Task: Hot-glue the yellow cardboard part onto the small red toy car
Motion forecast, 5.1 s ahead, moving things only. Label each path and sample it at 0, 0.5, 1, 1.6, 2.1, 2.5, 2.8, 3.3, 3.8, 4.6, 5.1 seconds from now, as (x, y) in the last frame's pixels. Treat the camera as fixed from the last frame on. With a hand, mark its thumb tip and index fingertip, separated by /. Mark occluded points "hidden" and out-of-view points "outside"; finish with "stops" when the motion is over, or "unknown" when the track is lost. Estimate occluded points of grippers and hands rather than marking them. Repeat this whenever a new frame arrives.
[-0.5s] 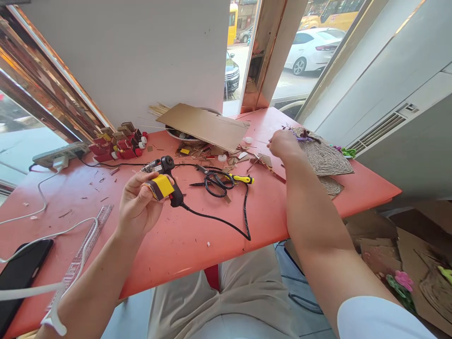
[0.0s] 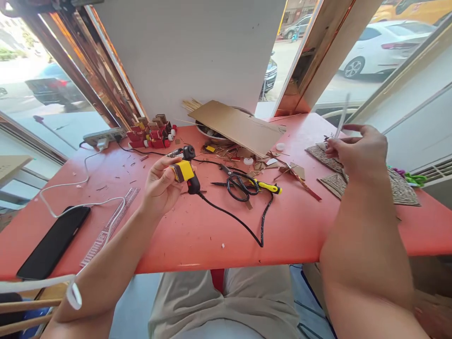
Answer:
black hot glue gun: (184, 155) (184, 155) (184, 155) (177, 163) (181, 166) (184, 167) (194, 175) stops
yellow cardboard part: (184, 171) (180, 175) (192, 182) (213, 196) (216, 203) (218, 204) (226, 219) stops
translucent glue stick: (342, 118) (229, 140) (224, 154) (205, 158) (178, 161) (195, 163) (208, 171) (214, 173) stops
left hand: (172, 168)/(175, 162) (170, 174)/(173, 165) (187, 184)/(185, 172) (216, 210)/(213, 191) (224, 217)/(222, 197) (224, 220)/(224, 201) (232, 236)/(235, 218) (231, 235)/(233, 217) (231, 235)/(233, 218) (230, 234)/(231, 216) (231, 237)/(230, 218)
right hand: (316, 139)/(325, 125) (238, 163)/(245, 165) (241, 163)/(240, 170) (240, 153)/(259, 172) (250, 155)/(255, 168) (243, 162)/(236, 167) (237, 174)/(233, 182) (235, 174)/(226, 181) (235, 175)/(237, 190) (236, 174)/(233, 185) (232, 174)/(233, 183)

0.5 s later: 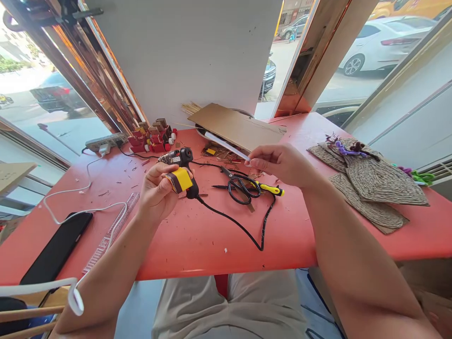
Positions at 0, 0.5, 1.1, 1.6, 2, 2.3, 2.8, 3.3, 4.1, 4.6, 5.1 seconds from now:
black hot glue gun: (179, 158) (179, 158) (176, 168) (179, 171) (182, 172) (193, 179) stops
yellow cardboard part: (180, 180) (192, 187) (214, 201) (217, 208) (219, 209) (228, 224) stops
translucent glue stick: (227, 146) (222, 160) (203, 167) (174, 171) (193, 171) (207, 178) (213, 179) stops
left hand: (170, 180)/(173, 170) (187, 190)/(186, 177) (217, 215)/(213, 195) (225, 222)/(222, 202) (226, 225)/(225, 206) (234, 242)/(236, 223) (233, 241)/(234, 222) (233, 240)/(235, 223) (232, 239)/(232, 221) (233, 243)/(232, 223) (233, 244)/(232, 224)
right hand: (239, 166)/(246, 168) (242, 166)/(241, 173) (240, 156)/(260, 175) (250, 158)/(256, 171) (244, 165)/(236, 170) (238, 177)/(234, 185) (236, 178)/(227, 185) (235, 178)/(238, 194) (236, 177)/(234, 188) (233, 177)/(234, 187) (236, 182)/(230, 187)

